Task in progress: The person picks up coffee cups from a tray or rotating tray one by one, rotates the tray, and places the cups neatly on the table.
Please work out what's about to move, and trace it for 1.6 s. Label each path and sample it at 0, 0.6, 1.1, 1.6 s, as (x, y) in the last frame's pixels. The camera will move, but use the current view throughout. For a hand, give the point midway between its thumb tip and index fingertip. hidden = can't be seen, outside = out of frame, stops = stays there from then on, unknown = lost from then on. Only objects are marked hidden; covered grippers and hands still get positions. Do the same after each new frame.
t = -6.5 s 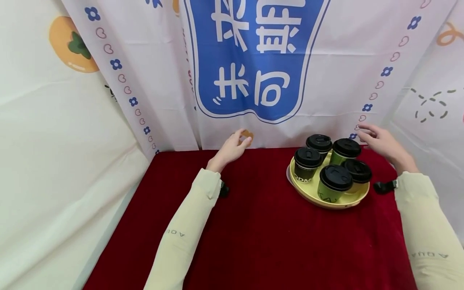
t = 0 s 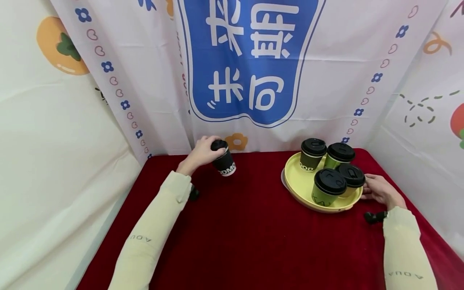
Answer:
black lidded coffee cup with white lettering: (223, 159) (188, 161) (169, 163) (163, 171)
left hand: (217, 145) (183, 148) (163, 149) (158, 157)

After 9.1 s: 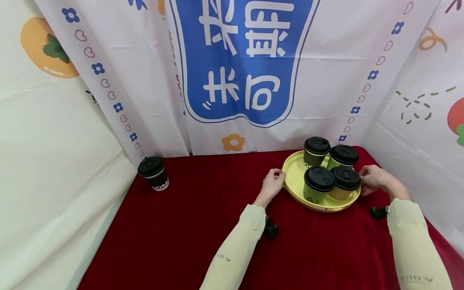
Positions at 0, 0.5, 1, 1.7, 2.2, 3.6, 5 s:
green lidded coffee cup: (318, 184) (317, 184) (317, 184) (316, 184) (311, 181) (307, 179) (302, 174)
right hand: (350, 180) (352, 174) (347, 169) (346, 172) (350, 177) (349, 171) (352, 175)

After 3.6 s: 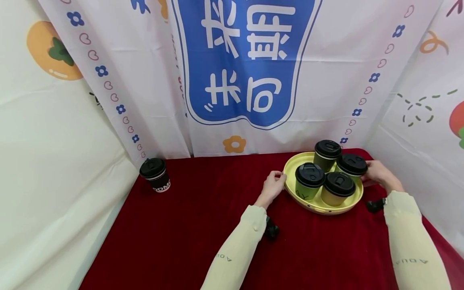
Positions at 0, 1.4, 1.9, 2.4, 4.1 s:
green lidded coffee cup: (309, 181) (304, 176) (304, 176) (302, 173) (300, 169)

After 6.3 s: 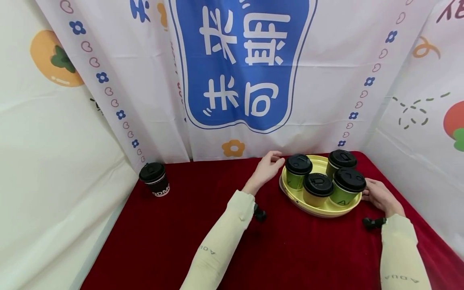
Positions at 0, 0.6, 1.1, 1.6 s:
left hand: (277, 157) (297, 156) (305, 159) (300, 158)

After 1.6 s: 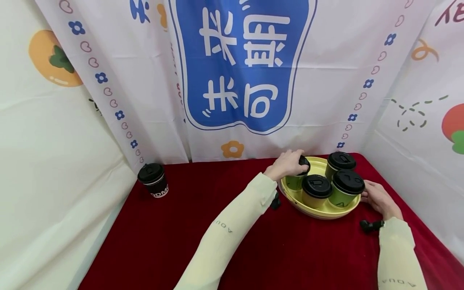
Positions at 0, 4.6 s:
green lidded coffee cup: (297, 174) (183, 181)
left hand: (299, 159) (180, 162)

